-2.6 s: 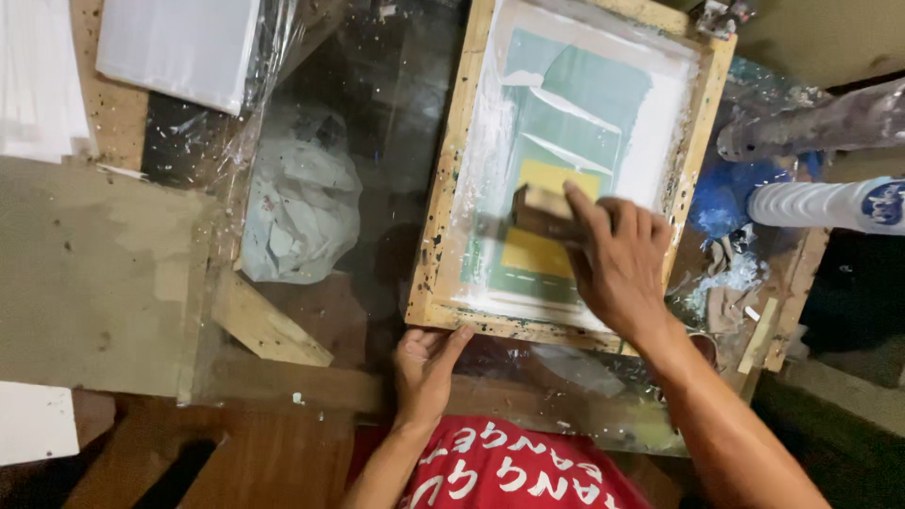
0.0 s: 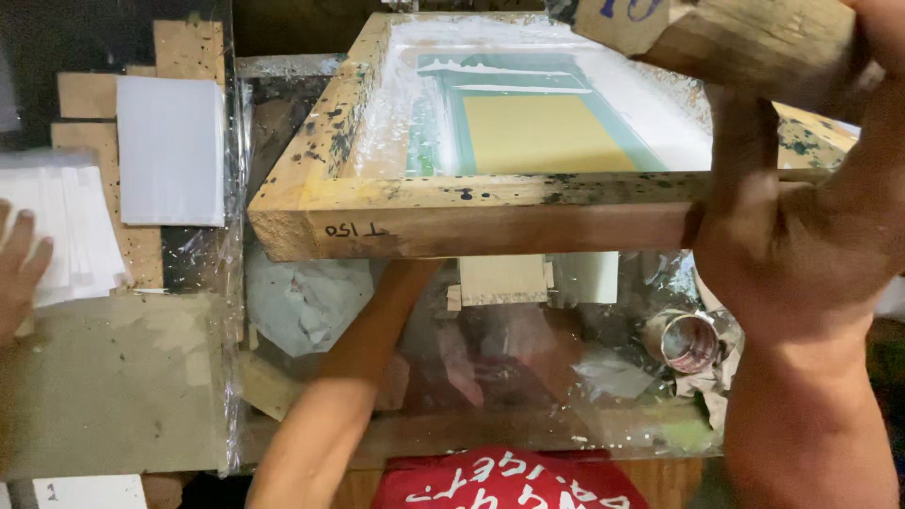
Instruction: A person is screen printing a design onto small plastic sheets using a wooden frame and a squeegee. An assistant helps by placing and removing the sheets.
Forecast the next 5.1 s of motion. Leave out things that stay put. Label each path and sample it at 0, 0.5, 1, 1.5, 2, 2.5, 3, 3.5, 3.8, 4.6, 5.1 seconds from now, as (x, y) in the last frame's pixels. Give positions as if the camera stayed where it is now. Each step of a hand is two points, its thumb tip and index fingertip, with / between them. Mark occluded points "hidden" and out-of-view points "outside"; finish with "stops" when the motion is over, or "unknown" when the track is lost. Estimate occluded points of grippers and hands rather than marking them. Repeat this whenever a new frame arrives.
wooden screen printing frame: (544, 134) (558, 139) (551, 150) (510, 203) (510, 209) (504, 201) (504, 201) (497, 207) (494, 202) stops
wooden squeegee: (721, 42) (718, 70) (669, 134) (532, 225) (473, 104) (516, 319) (511, 259) (498, 246) (500, 302) (495, 179) (501, 274)
small white plastic sheet: (502, 271) (424, 290) (231, 381) (231, 381) (231, 381) hidden hidden hidden hidden hidden hidden
left hand: (382, 234)/(353, 249) (359, 267)/(344, 241) outside (473, 412)/(444, 380) (477, 408)/(447, 373) (472, 409)/(441, 400) (471, 403)/(440, 400) (457, 379)/(449, 371) (455, 374)/(444, 381) (453, 372)/(445, 364) (455, 373)/(446, 368)
right hand: (747, 78)/outside (749, 95)/(828, 30) (705, 271)/(718, 266) (561, 249)/(547, 217) (499, 122)/(481, 102) (520, 363)/(519, 306) (535, 269)/(515, 242) (526, 267)/(502, 229) (540, 317)/(492, 287) (511, 201)/(489, 159) (529, 285)/(494, 257)

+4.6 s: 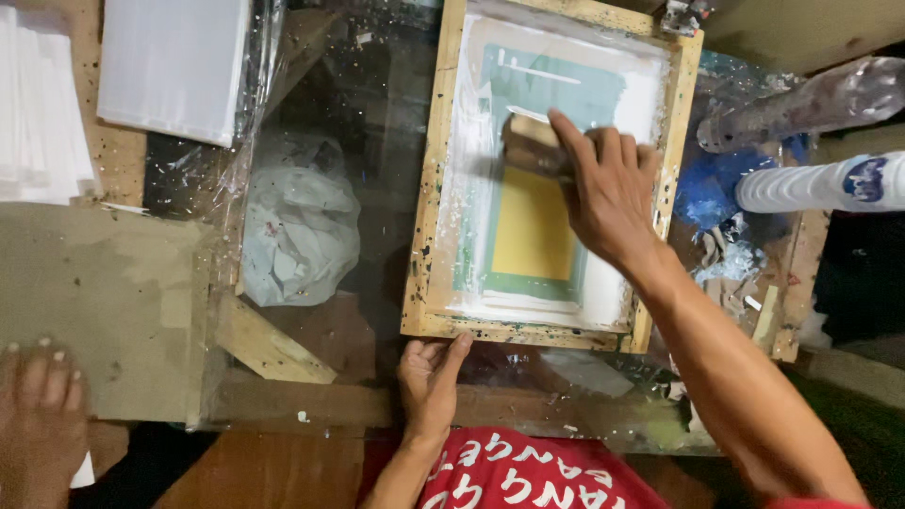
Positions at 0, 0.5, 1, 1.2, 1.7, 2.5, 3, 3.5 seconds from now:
wooden screen printing frame: (549, 173) (549, 174) (551, 176) (573, 172) (641, 84) (665, 100) (668, 110) (668, 160)
wooden squeegee: (559, 148) (536, 250) (560, 135) (613, 230) outside outside outside outside
small white plastic sheet: hidden hidden hidden hidden (553, 233) (528, 235) (504, 243) (296, 294)
left hand: (466, 345)/(455, 335) (467, 346)/(455, 340) (469, 348)/(453, 333) (487, 379)/(446, 387) (508, 172)/(494, 186) (496, 182)/(471, 150) (448, 223)/(420, 186) (192, 354)/(125, 349)
right hand: (568, 175)/(560, 125) (563, 268)/(536, 232) (574, 167)/(557, 106) (614, 242)/(614, 206) outside outside outside outside

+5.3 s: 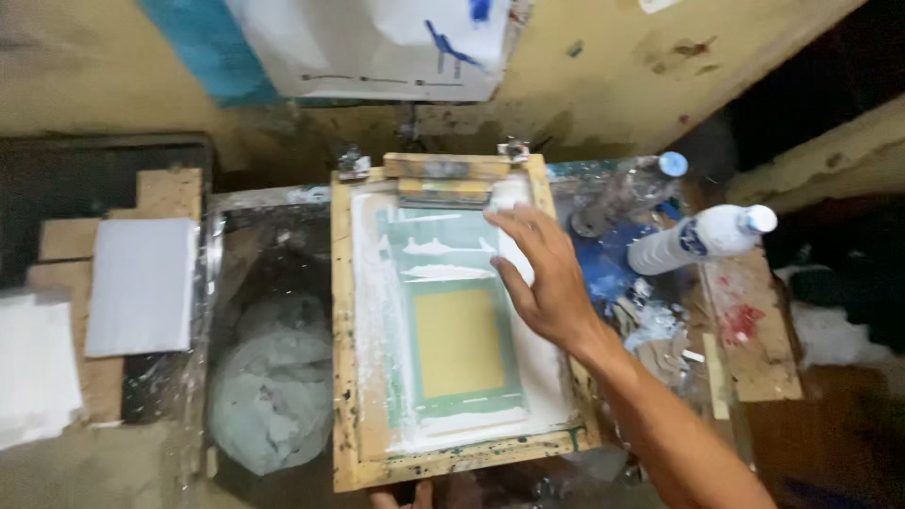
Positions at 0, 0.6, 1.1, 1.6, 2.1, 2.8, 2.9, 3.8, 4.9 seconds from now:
wooden screen printing frame: hidden (452, 312) (459, 305) (438, 313) (432, 320) (428, 318) (428, 316) (424, 314) (433, 310)
wooden squeegee: (445, 180) (431, 181) (418, 212) (438, 354) (439, 443) (433, 399) (441, 413) (409, 286) (414, 275)
right hand: (503, 266)/(491, 224) (469, 213)/(458, 158) (453, 227)/(436, 205) (478, 356)/(449, 333) (488, 439)/(459, 408) (486, 402)/(451, 373) (493, 420)/(449, 386) (450, 302)/(416, 261) (455, 288)/(420, 251)

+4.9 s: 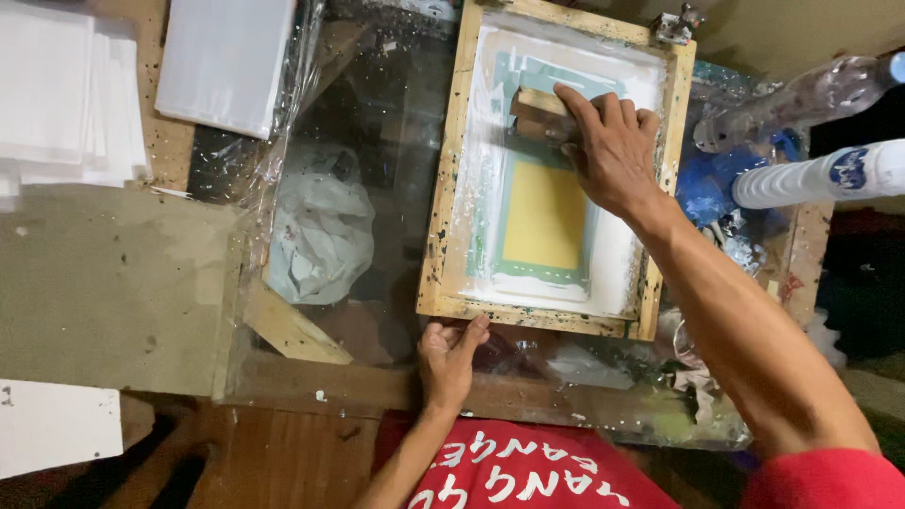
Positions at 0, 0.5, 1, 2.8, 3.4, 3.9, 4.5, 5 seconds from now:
wooden screen printing frame: (554, 170) (648, 128) hidden (635, 133) (570, 170) stops
wooden squeegee: (563, 117) (810, 150) hidden (755, 157) (574, 298) (579, 124) (567, 185) (575, 269)
left hand: (485, 328)/(466, 343) (540, 267)/(536, 256) (506, 153)/(507, 159) (220, 271)/(162, 253) (486, 362)/(452, 352) (485, 355)/(450, 353) (481, 349)/(455, 346) (480, 347)/(451, 349)
right hand: (580, 155)/(568, 97) (825, 175)/(863, 139) unknown

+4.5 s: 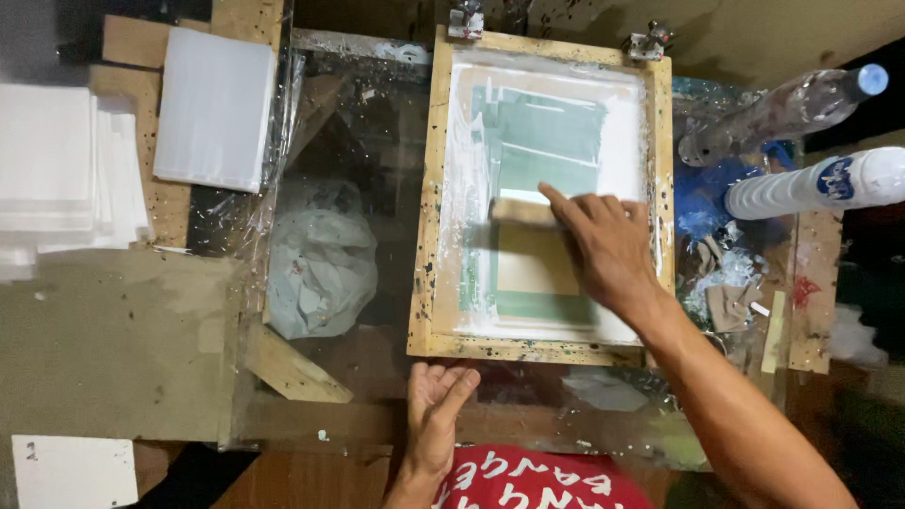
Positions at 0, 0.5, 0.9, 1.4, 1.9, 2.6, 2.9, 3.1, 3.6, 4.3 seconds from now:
wooden squeegee: (544, 215) (554, 300) (581, 113) (556, 140) (550, 306) (531, 288) (536, 226) (537, 168) (535, 290) (567, 203)
left hand: (473, 382)/(447, 380) (471, 380)/(444, 384) (467, 374)/(445, 348) (466, 376)/(445, 377) (467, 372)/(433, 385) (468, 363)/(453, 350) (468, 364)/(452, 356) (469, 364)/(454, 353) (467, 362)/(454, 355) (472, 387)/(440, 388)
right hand: (563, 234)/(548, 196) (585, 321)/(566, 279) (603, 139)/(593, 114) (578, 163)/(563, 138) (585, 334)/(560, 294) (551, 307)/(524, 274) (554, 252)/(531, 209) (549, 193)/(536, 146) (554, 310)/(531, 275) (592, 226)/(574, 184)

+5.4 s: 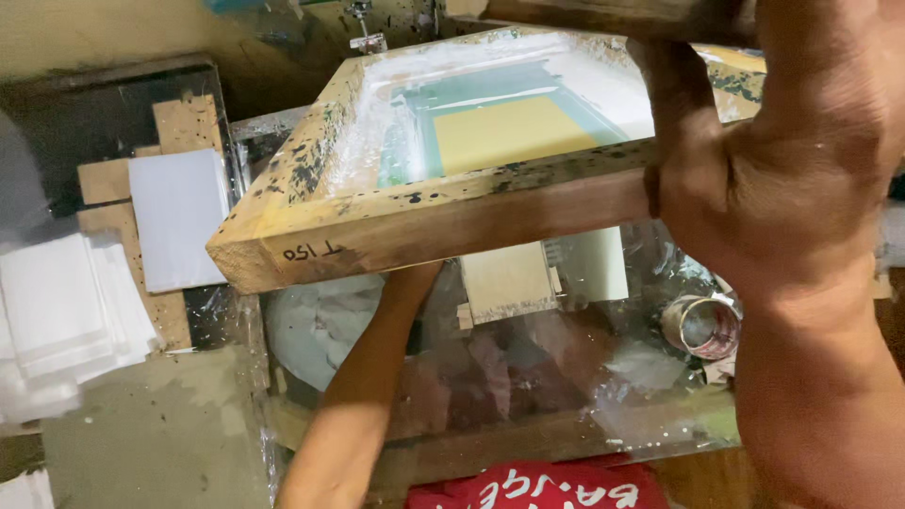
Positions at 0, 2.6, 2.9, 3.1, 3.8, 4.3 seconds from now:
white bottle with blue label: (794, 109) (794, 109) (794, 109) (794, 109) (785, 91) outside

